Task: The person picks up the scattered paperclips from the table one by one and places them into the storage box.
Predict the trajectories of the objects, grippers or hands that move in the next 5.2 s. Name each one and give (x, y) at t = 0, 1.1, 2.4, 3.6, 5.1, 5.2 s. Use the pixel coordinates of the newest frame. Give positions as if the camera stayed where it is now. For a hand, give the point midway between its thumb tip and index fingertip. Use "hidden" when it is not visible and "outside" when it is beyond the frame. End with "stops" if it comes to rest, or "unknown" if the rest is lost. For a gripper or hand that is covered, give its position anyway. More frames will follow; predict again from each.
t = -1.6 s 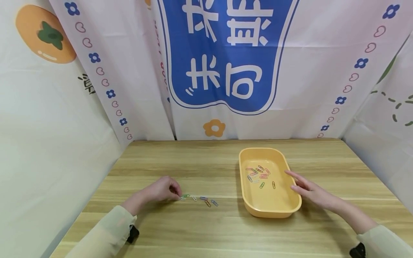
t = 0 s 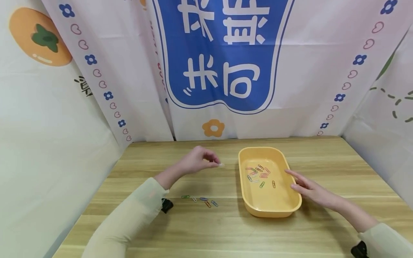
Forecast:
white paperclip: (221, 165) (262, 170) hidden hidden hidden hidden
left hand: (213, 165) (254, 167) (219, 164) (179, 194) stops

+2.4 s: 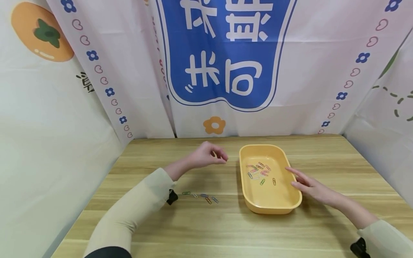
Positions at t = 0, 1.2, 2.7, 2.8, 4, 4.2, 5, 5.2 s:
green paperclip: (187, 193) (187, 193) (187, 193) (187, 193) (213, 164) (221, 157) (254, 150) (258, 153)
left hand: (220, 162) (180, 191) (178, 193) (178, 193) (205, 162) (215, 157) (245, 150) (250, 152)

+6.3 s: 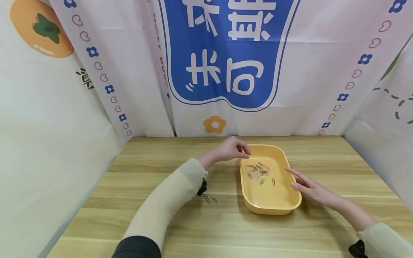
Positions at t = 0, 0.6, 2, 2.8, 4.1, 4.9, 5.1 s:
white paperclip: (195, 195) (195, 195) (194, 195) (195, 189) (236, 151) (257, 151) (263, 156)
left hand: (243, 157) (207, 172) (186, 193) (186, 189) (227, 151) (249, 151) (254, 155)

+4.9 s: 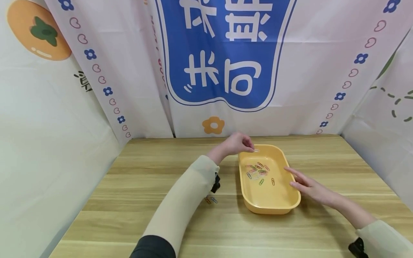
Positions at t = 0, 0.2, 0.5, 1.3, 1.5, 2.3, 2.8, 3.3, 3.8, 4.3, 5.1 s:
white paperclip: (256, 150) (262, 156) (268, 159) hidden hidden hidden hidden hidden hidden hidden hidden
blue paperclip: (203, 196) (203, 196) (203, 196) (203, 196) (203, 196) (203, 196) (203, 196) (204, 196) (204, 196) (204, 197) (215, 169)
left hand: (248, 151) (253, 155) (259, 158) (244, 155) (232, 156) (201, 183) (196, 193) (196, 195) (196, 195) (195, 194) (207, 169)

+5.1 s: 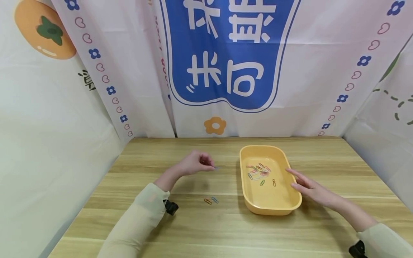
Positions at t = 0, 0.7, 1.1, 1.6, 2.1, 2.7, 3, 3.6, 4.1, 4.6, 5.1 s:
blue paperclip: (216, 169) (245, 146) (256, 145) (269, 157) (270, 168) stops
red-orange paperclip: (208, 201) (208, 201) (208, 201) (208, 201) (208, 201) (208, 201) (208, 201) (208, 201) (208, 202) (209, 202) (212, 190)
left hand: (209, 169) (236, 147) (248, 146) (260, 154) (257, 153) (240, 156) (223, 166) (203, 196) (202, 201) (201, 200) (205, 188)

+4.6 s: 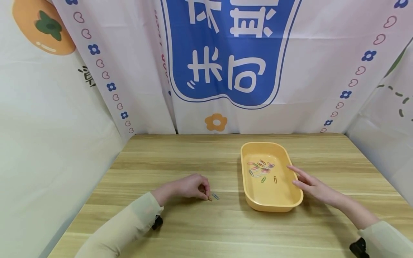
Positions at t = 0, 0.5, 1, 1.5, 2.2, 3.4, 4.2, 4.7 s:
red-orange paperclip: (210, 199) (213, 187) (243, 163) (260, 161) (261, 163) hidden hidden hidden
left hand: (202, 197) (206, 185) (233, 163) (252, 160) (253, 158) (213, 180) (210, 195) (210, 196)

